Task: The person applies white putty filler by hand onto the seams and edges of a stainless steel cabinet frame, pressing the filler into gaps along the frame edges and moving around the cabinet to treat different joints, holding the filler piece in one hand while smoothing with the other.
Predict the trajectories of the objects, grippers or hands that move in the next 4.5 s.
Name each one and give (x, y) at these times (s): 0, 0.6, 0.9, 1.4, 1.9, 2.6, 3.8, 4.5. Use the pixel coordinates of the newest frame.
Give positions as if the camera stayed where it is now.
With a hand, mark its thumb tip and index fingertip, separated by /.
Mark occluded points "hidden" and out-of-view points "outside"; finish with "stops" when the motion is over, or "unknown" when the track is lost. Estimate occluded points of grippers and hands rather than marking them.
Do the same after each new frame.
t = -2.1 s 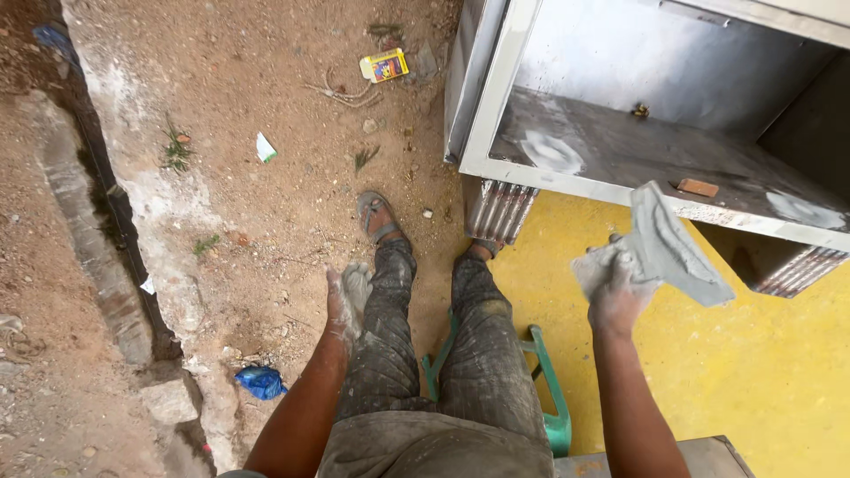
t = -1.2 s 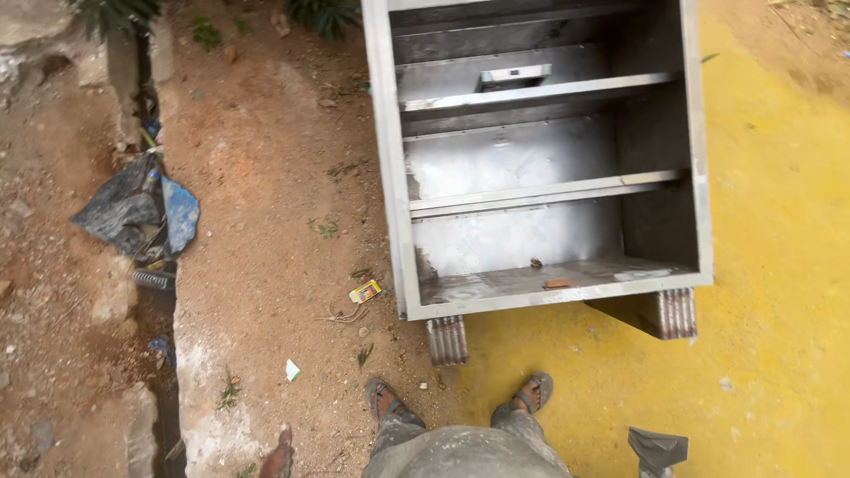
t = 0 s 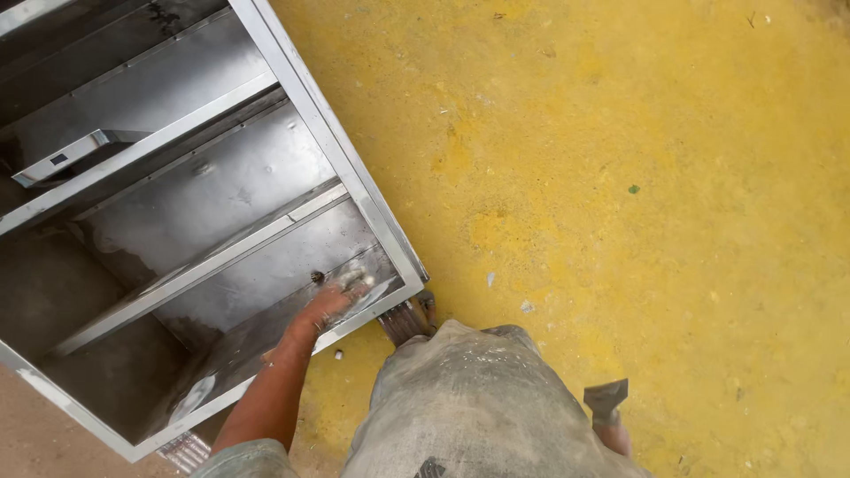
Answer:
putty-covered T-shaped scraper: (606, 400) (696, 101) outside outside outside hidden outside outside
left hand: (374, 285)/(367, 272) (442, 162)/(416, 184) (404, 177)/(397, 218) outside outside outside outside outside
right hand: (589, 388)/(604, 382) (664, 81)/(671, 75) outside outside outside outside outside outside

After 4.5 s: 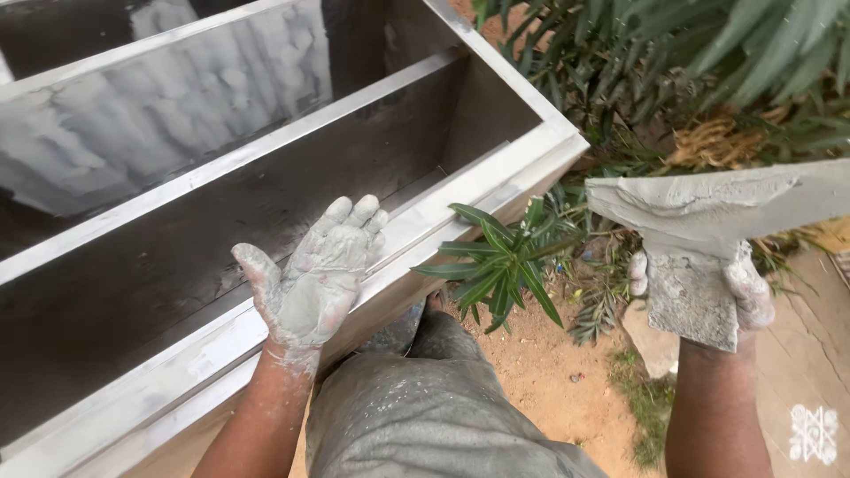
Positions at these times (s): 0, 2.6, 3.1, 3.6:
putty-covered T-shaped scraper: (697, 232) (548, 124) (553, 119) (530, 82)
right hand: (744, 273)/(702, 218) (596, 118)/(557, 121) (599, 118)/(564, 117) (573, 79)/(539, 79)

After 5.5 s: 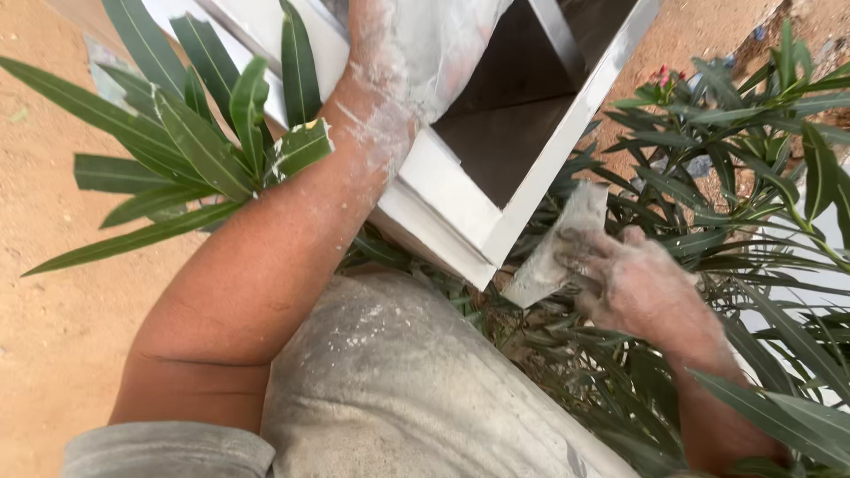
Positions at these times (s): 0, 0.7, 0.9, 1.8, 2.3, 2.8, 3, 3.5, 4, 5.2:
putty-covered T-shaped scraper: (560, 248) (583, 146) (581, 142) (549, 266) (465, 329) (449, 256) (453, 250) (451, 251) (458, 254) (425, 243)
right hand: (580, 293)/(551, 247) (609, 201)/(588, 149) (609, 198)/(588, 146) (560, 292)/(559, 253) (420, 405)/(488, 348) (404, 307)/(467, 268) (407, 292)/(466, 255) (399, 303)/(460, 262) (412, 309)/(471, 266) (366, 301)/(432, 254)

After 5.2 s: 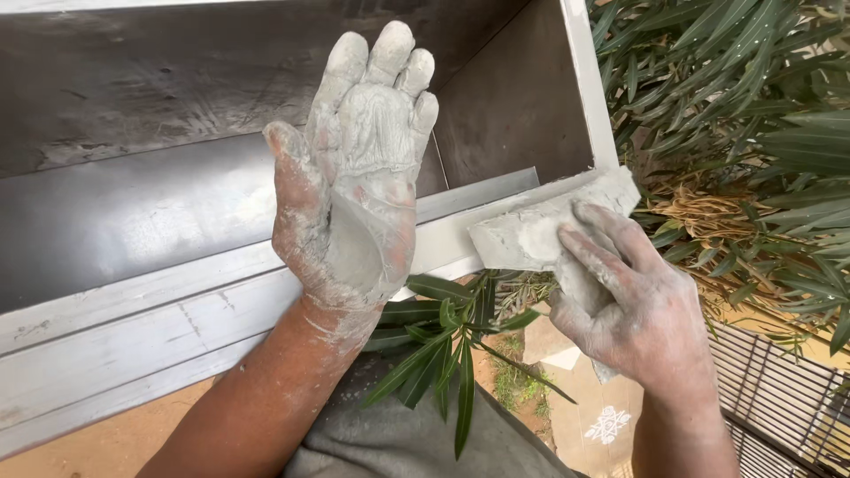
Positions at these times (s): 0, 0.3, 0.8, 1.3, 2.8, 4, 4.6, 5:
putty-covered T-shaped scraper: (558, 232) (545, 222) (614, 203) (675, 229) (726, 120) (494, 182) (711, 145) (700, 87)
left hand: (268, 142)/(357, 52) (275, 154)/(354, 59) (264, 149)/(355, 55) (247, 139)/(341, 38) (327, 428)/(498, 91) outside/(392, 467) outside outside
right hand: (562, 299)/(570, 236) (556, 290)/(555, 229) (640, 266)/(637, 204) (667, 292)/(645, 224) (719, 182)/(697, 113) (565, 150)/(491, 154) (760, 169)/(725, 139) (709, 158)/(669, 76)

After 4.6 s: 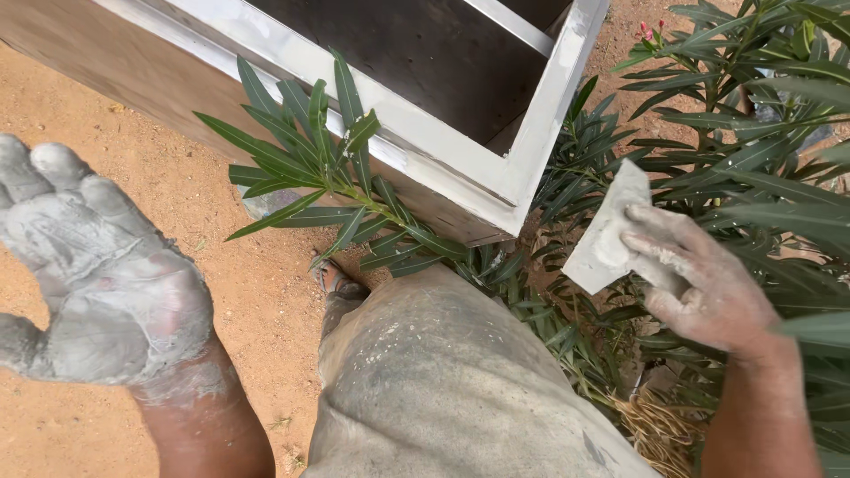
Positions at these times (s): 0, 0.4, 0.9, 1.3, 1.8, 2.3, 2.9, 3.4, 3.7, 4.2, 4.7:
putty-covered T-shaped scraper: (614, 236) (571, 101) outside (638, 8) (548, 224) (540, 273) (466, 207) (419, 282) (439, 284) (532, 220) (314, 219)
left hand: outside/(47, 194) (29, 343)/(137, 204) (49, 437)/(111, 326) (66, 332)/(142, 235) outside/(80, 192) outside/(20, 117) outside/(96, 173) (165, 234)/(328, 198) (434, 206)/(485, 199) (448, 269)/(458, 242) (335, 297)/(332, 270)
right hand: (652, 292)/(623, 230) (565, 173)/(559, 91) (318, 4)/outside (573, 99)/(616, 14) (568, 263)/(553, 214) (552, 318)/(549, 266) (420, 239)/(473, 215) (409, 339)/(446, 282) (453, 332)/(435, 260) (538, 295)/(553, 195) (543, 174)/(586, 115)

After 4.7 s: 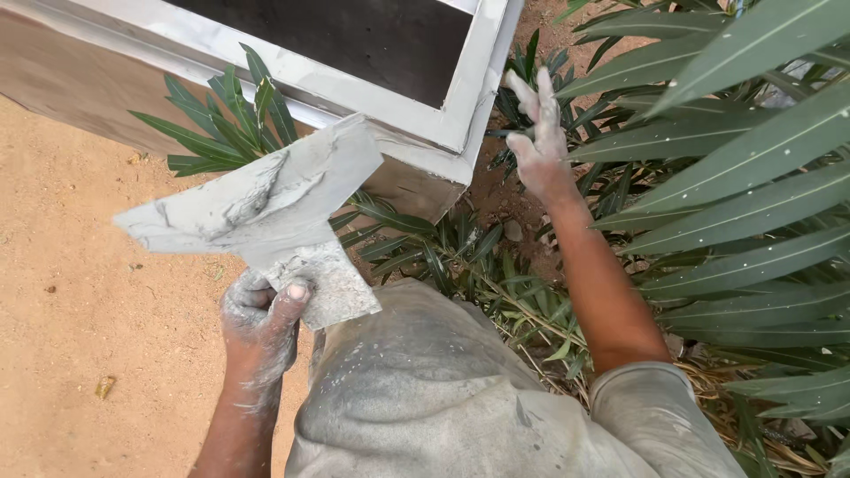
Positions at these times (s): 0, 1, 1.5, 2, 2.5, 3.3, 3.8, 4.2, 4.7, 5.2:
putty-covered T-shaped scraper: (272, 212) (233, 194) (315, 148) (177, 145) (152, 195) (298, 318) (325, 275) (305, 275) (296, 263) (296, 227)
left hand: (302, 288)/(302, 265) (259, 270)/(258, 244) (303, 222)/(313, 192) (146, 217)/(175, 184) (47, 204)/(137, 190) (207, 302)/(284, 297) (243, 282)/(306, 263) (230, 275)/(295, 253) (222, 282)/(280, 259) (212, 235)/(275, 213)
right hand: (514, 140)/(546, 70) (496, 138)/(519, 80) (468, 208)/(502, 158) (400, 202)/(466, 176) (269, 219)/(324, 174) (411, 327)/(430, 252) (435, 255)/(495, 190) (404, 289)/(398, 256) (497, 126)/(513, 62) (467, 210)/(488, 158)

